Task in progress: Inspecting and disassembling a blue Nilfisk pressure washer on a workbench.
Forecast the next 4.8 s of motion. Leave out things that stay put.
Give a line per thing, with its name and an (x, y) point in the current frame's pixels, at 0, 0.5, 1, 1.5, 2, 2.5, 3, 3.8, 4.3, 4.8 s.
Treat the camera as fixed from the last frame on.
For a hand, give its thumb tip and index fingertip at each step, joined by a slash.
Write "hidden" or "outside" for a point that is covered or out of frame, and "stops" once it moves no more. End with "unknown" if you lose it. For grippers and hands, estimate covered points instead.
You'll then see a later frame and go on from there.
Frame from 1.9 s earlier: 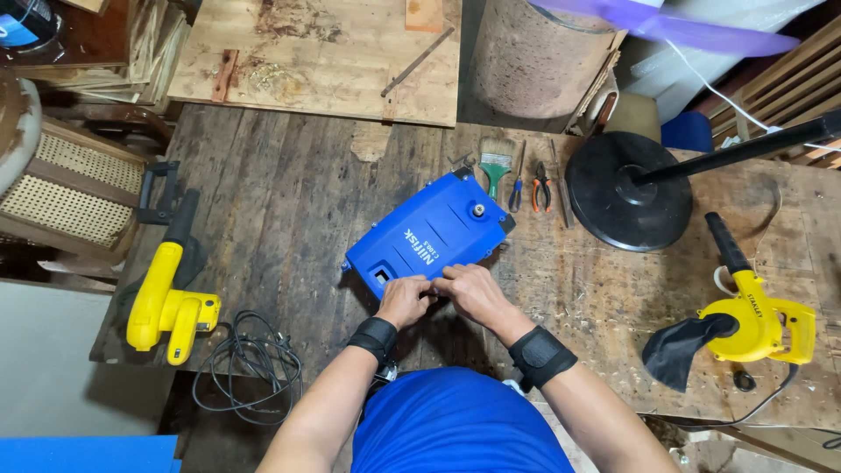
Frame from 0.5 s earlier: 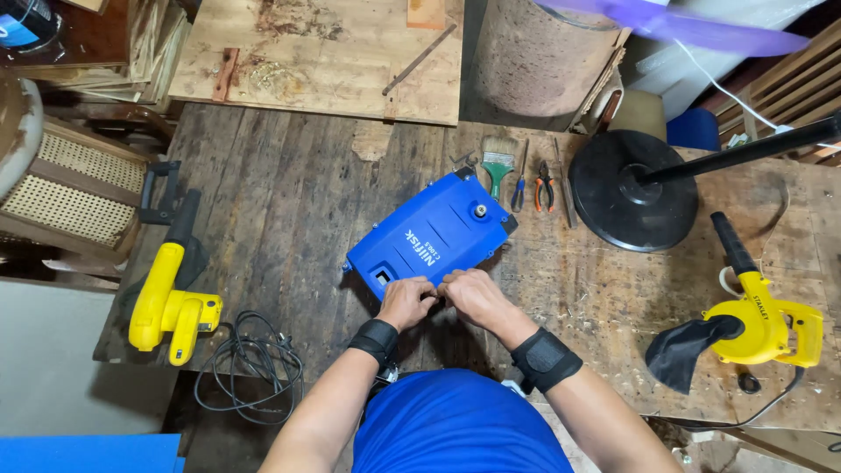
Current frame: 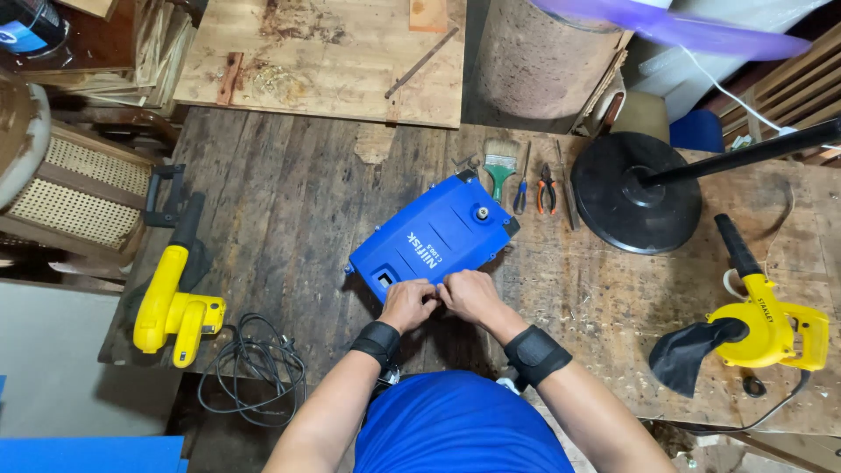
right hand: (440, 289)/(451, 294) (448, 294)/(439, 283) (440, 291)/(455, 294) (439, 295)/(451, 297) (439, 301)/(448, 296) (452, 305)/(446, 298) (434, 299)/(447, 297) (444, 297)/(438, 290) stops

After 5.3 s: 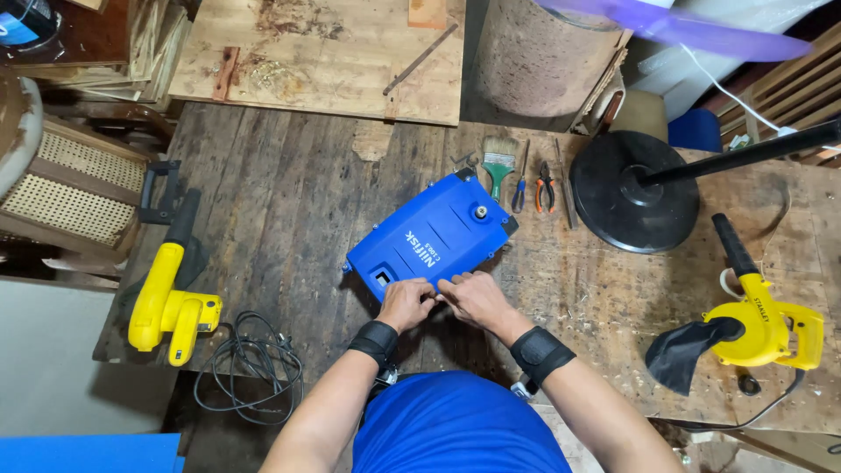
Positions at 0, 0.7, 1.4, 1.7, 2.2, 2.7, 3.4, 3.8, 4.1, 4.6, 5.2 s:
blue Nilfisk pressure washer: (430, 238) (433, 234) (429, 235) (429, 233) (430, 233) (430, 234) (429, 233) (428, 230) (431, 227) stops
small metal hex key: hidden hidden (439, 295) (437, 294) (437, 294) (437, 294) (439, 293) (486, 289) (529, 326) (535, 323) (535, 323)
left hand: (438, 300)/(428, 299) (435, 304)/(433, 293) (418, 318)/(440, 257) (426, 311)/(440, 257) (431, 308)/(443, 257) (432, 307)/(444, 256) (430, 307)/(441, 255) (427, 303)/(436, 251) (430, 300)/(436, 246) (435, 293)/(426, 236) (444, 279)/(426, 220)
right hand: (439, 298)/(448, 291) (444, 293)/(454, 288) (439, 298)/(450, 292) (439, 299)/(450, 294) (438, 297)/(452, 297) (438, 295)/(452, 298) (441, 295)/(450, 297) (485, 298)/(491, 297) (530, 329)/(531, 330) (550, 319)/(551, 318) (556, 308)/(562, 309)

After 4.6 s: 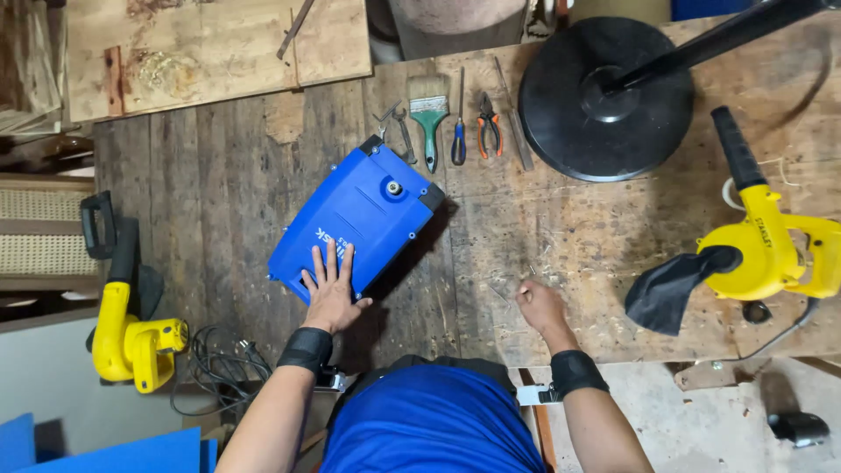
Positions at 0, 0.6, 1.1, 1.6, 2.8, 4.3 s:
blue Nilfisk pressure washer: (355, 223) (358, 225) (355, 237) (350, 252) (340, 249) (351, 243)
small metal hex key: hidden hidden (530, 284) (503, 297) (432, 260) (453, 268)
left hand: (371, 304)/(349, 245) (381, 284)/(345, 226) (400, 247)/(406, 200) (392, 290)/(401, 234) (395, 278)/(401, 258) (413, 269)/(411, 265)
right hand: (517, 296)/(521, 292) (527, 280)/(535, 278) (530, 289)/(537, 288) (503, 303)/(507, 297) (435, 262)/(430, 259) (448, 265)/(453, 267)

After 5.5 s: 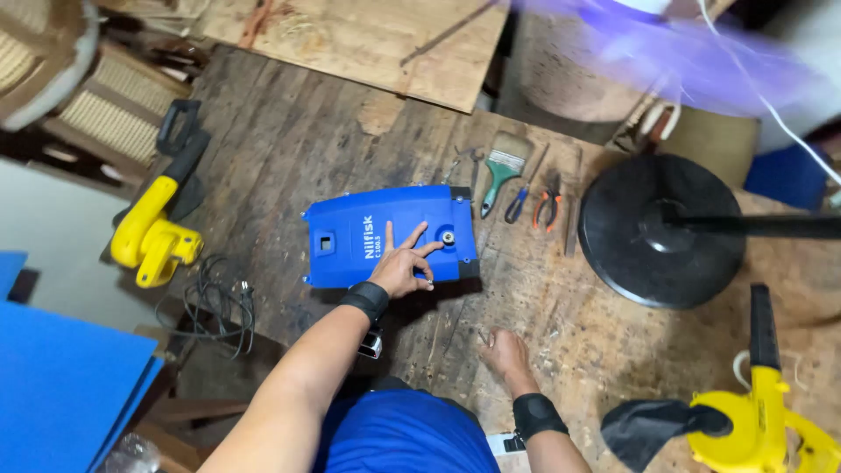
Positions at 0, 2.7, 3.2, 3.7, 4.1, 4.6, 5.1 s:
blue Nilfisk pressure washer: (388, 238) (425, 234) (427, 236) (411, 227) (405, 235) stops
small metal hex key: (481, 338) hidden hidden hidden (523, 301) (476, 290) (458, 286)
left hand: (429, 291)/(426, 285) (463, 285)/(461, 279) (467, 289)/(464, 285) (456, 282)/(453, 277) (454, 284)/(452, 278) stops

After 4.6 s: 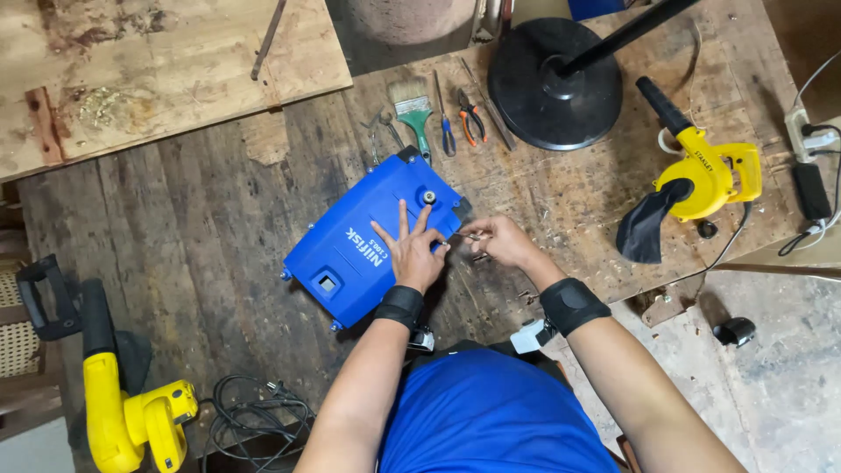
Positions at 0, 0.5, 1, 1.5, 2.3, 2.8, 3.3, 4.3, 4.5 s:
small metal hex key: (465, 236) (456, 243) (449, 242) (445, 238) hidden hidden hidden hidden hidden
left hand: (447, 250)/(442, 246) (446, 250)/(444, 246) (449, 250)/(445, 245) (450, 249)/(447, 241) (431, 251)/(435, 239) (429, 244)/(430, 234) (442, 239)/(437, 224) (451, 242)/(453, 238) (452, 242)/(454, 238)
right hand: (475, 245)/(460, 233) (467, 240)/(460, 235) (464, 247)/(451, 237) (454, 248)/(453, 241) (437, 253)/(433, 242) (434, 236)/(430, 223) (439, 247)/(438, 238) (454, 234)/(463, 233) (455, 240)/(456, 231)

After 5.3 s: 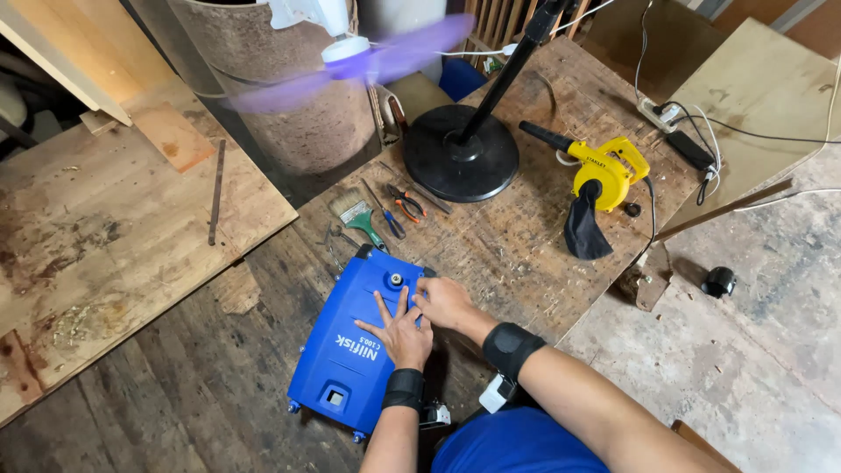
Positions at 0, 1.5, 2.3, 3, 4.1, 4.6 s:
right hand: (415, 301)/(420, 299) (432, 317)/(425, 312) (417, 302)/(423, 298) (421, 311)/(421, 302) (425, 323)/(423, 315) (413, 299)/(420, 298)

